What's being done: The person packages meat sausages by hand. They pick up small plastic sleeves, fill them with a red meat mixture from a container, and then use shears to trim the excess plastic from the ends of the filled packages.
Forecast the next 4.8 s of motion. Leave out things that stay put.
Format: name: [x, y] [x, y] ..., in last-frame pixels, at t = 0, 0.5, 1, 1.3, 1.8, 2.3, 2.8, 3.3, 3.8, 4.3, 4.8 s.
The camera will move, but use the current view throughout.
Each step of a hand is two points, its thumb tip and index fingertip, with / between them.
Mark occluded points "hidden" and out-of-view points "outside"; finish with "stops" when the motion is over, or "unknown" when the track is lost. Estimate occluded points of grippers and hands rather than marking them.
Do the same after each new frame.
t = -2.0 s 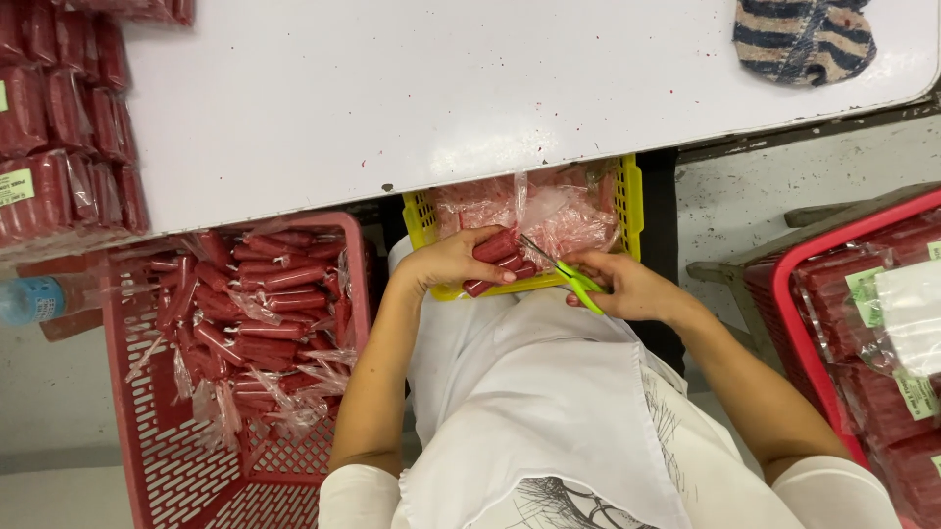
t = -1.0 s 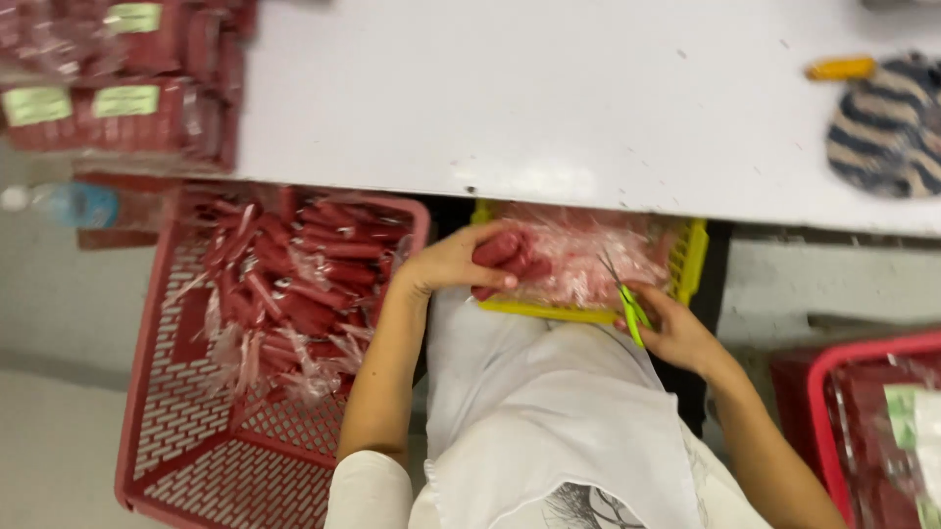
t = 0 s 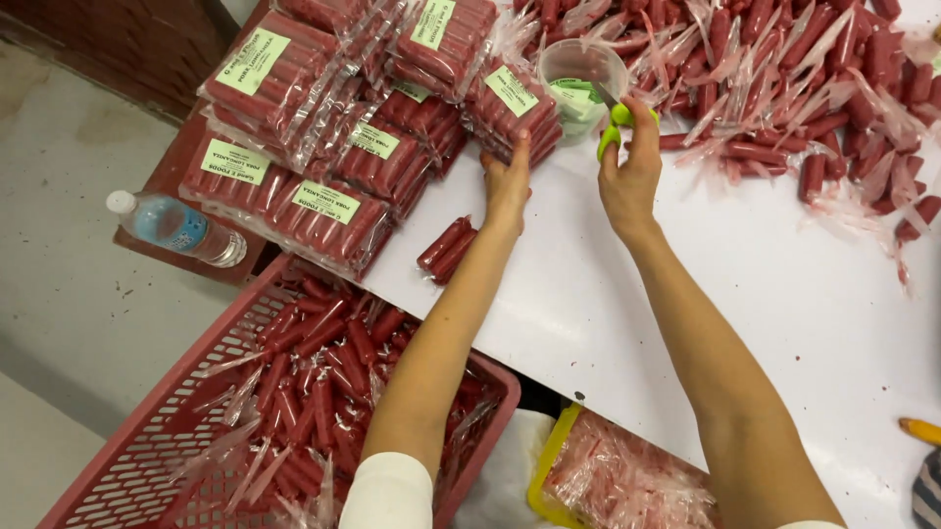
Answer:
green-handled scissors: [613, 118] [607, 96] [643, 131] [625, 130] [667, 155] [793, 401] [784, 406] [786, 401] [820, 415] [814, 417] [808, 412]
bunch of red sausages: [447, 248] [447, 248] [447, 248] [447, 248] [447, 248] [447, 248] [467, 243] [464, 233] stops
clear plastic tub of green labels: [579, 85] [591, 85] [620, 114] [613, 112] [599, 117] stops
stack of labelled sausage packs: [512, 110] [511, 103] [513, 97] [512, 95] [517, 93] [518, 131] stops
left hand: [524, 132]/[488, 148] [525, 121]/[501, 147] [525, 103]/[512, 147] [523, 97]/[505, 152] [537, 111]/[513, 128] [539, 253]/[510, 183] [483, 255]/[453, 211] [489, 316]/[465, 266] [308, 447]/[317, 426] [367, 449]/[409, 406] [378, 444]/[377, 452]
right hand: [618, 143]/[629, 102] [629, 112]/[613, 84] [666, 137]/[647, 115] [651, 146]/[634, 115] [664, 174]/[673, 139] [766, 409]/[800, 387] [762, 417]/[795, 396] [763, 411]/[793, 389] [786, 416]/[810, 406] [790, 418]/[806, 406] [787, 409]/[802, 399]

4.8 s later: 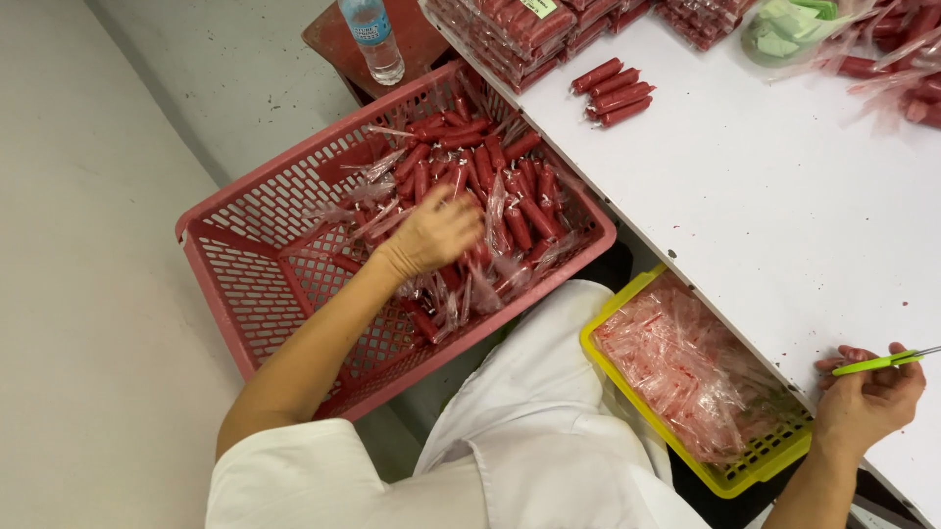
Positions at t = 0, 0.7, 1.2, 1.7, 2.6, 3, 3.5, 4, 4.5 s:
green-handled scissors: [890, 360] [884, 385] [695, 429] [685, 443] [670, 443] [665, 452] [673, 444] [670, 435] [669, 436]
bunch of red sausages: hidden [450, 203] [669, 343] [680, 362] [678, 385] [679, 389] [681, 391] [668, 383] [670, 384]
left hand: [482, 221]/[478, 228] [447, 220]/[450, 204] [677, 374]/[678, 330] [679, 390]/[680, 358] [666, 400]/[677, 374] [668, 405]/[680, 380] [664, 406]/[694, 387] [650, 394]/[678, 379] [652, 394]/[678, 382]
right hand: [866, 352]/[889, 347] [846, 375]/[878, 365] [667, 440]/[689, 426] [668, 460]/[686, 432] [657, 456]/[676, 425] [651, 456]/[671, 431] [658, 451]/[675, 423] [654, 454]/[668, 426] [655, 454]/[667, 426]

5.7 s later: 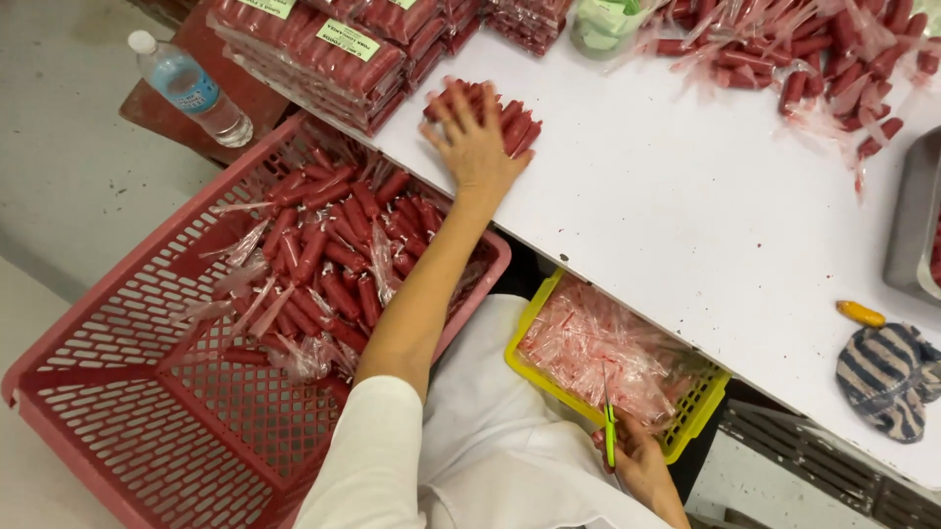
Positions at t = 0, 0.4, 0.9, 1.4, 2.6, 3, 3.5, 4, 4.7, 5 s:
green-handled scissors: [609, 419] [605, 410] [654, 311] [662, 241] [665, 239] [667, 241] [685, 257] [600, 413] [625, 459] [617, 447]
bunch of red sausages: [510, 129] [514, 103] stops
bunch of red sausages: [456, 103] [472, 75] stops
bunch of red sausages: hidden hidden hidden hidden hidden [302, 230] [284, 243] [536, 343] [611, 390] [602, 393]
left hand: [540, 153]/[485, 81] [538, 124]/[483, 61] [468, 174]/[450, 129] [338, 236]/[375, 188] [435, 289]/[440, 260] [328, 260]/[284, 233] [316, 279]/[287, 238] [538, 384]/[546, 310] [602, 418]/[630, 376] [587, 420]/[619, 380]
right hand: [600, 441]/[605, 409] [593, 428]/[599, 398] [647, 332]/[649, 297] [647, 258]/[655, 237] [651, 261]/[658, 235] [651, 261]/[658, 237] [661, 271]/[670, 252] [597, 436]/[602, 404] [617, 480]/[625, 442] [606, 467]/[614, 428]

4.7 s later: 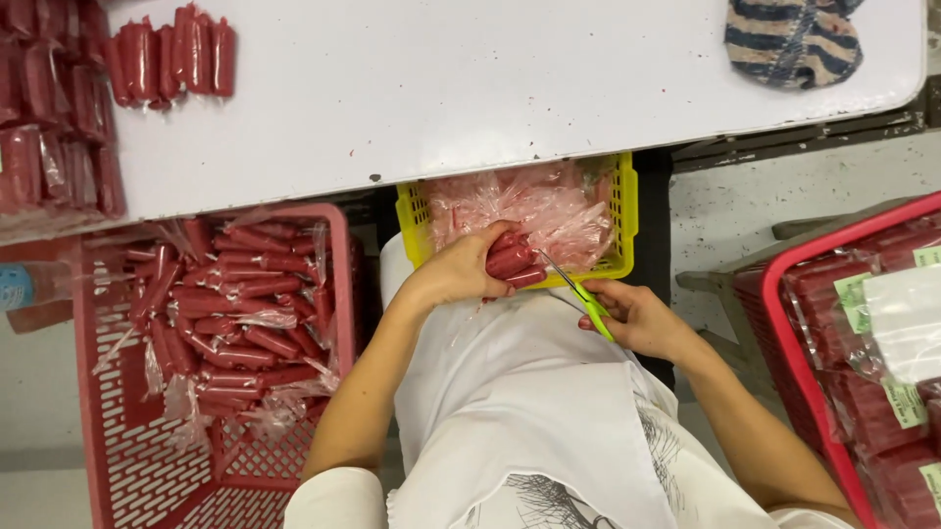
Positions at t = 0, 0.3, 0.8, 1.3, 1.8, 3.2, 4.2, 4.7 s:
green-handled scissors: [584, 298] [569, 294] [565, 297] [571, 296] [560, 291] [540, 275] [548, 281] [542, 283]
bunch of red sausages: [513, 260] [507, 267] [494, 277] [502, 276] [488, 282] [471, 224] [459, 229] [448, 232]
left hand: [516, 294]/[527, 230] [507, 305]/[521, 241] [491, 311]/[513, 252] [497, 311]/[518, 255] [488, 318]/[511, 255] [492, 220]/[481, 217] [482, 226]/[459, 219] [480, 225]/[447, 213]
right hand: [587, 321]/[577, 282] [569, 318]/[556, 279] [573, 324]/[558, 286] [575, 318]/[562, 282] [562, 312]/[549, 277] [535, 303]/[534, 265] [539, 308]/[539, 269] [541, 311]/[532, 288]

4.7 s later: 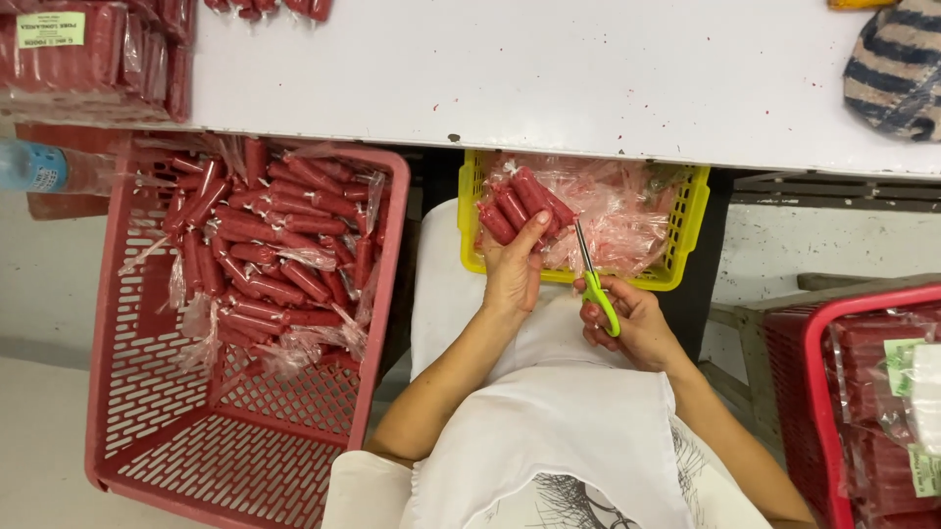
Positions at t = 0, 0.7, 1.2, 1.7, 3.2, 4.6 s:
green-handled scissors: [593, 282] [640, 230] [642, 80] [698, 59] [705, 56] [708, 46]
bunch of red sausages: [522, 210] [405, 121] outside outside stops
bunch of red sausages: hidden hidden hidden hidden [270, 172] [147, 154]
left hand: [553, 210]/[516, 191] [443, 121]/[372, 92] outside [231, 91]/[220, 80] [292, 183]/[266, 175] [176, 162]/[132, 156]
right hand: [587, 309]/[580, 285] [623, 252]/[634, 202] [625, 105]/[643, 68] [654, 83]/[675, 49] [667, 79]/[687, 50] [672, 75]/[684, 47]

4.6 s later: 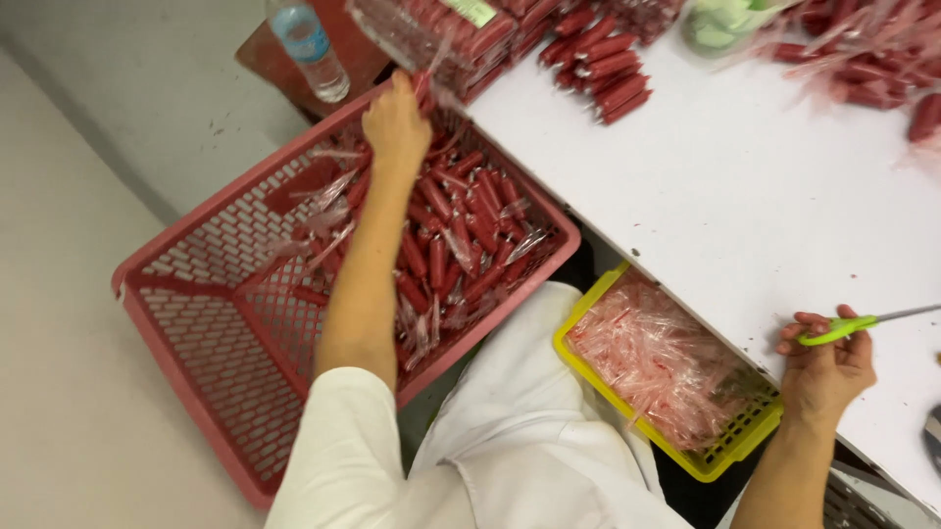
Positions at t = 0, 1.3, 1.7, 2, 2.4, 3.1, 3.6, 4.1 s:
green-handled scissors: [856, 323] [668, 406] [654, 428] [649, 425] [640, 427] [630, 435] [682, 414] [683, 400]
bunch of red sausages: [418, 94] [637, 323] [669, 368] [657, 361] [646, 358] [643, 369] [640, 377] [637, 383]
left hand: [426, 113]/[409, 88] [662, 348]/[648, 313] [690, 409]/[683, 368] [672, 397]/[668, 359] [646, 398]/[644, 363] [635, 402]/[640, 370] [652, 410]/[664, 370] [648, 405]/[661, 354]
right hand: [816, 323]/[837, 312] [644, 418]/[668, 384] [637, 449]/[655, 418] [634, 445]/[650, 410] [626, 449]/[645, 414] [617, 446]/[634, 412] [647, 405]/[692, 388] [663, 419]/[688, 390]

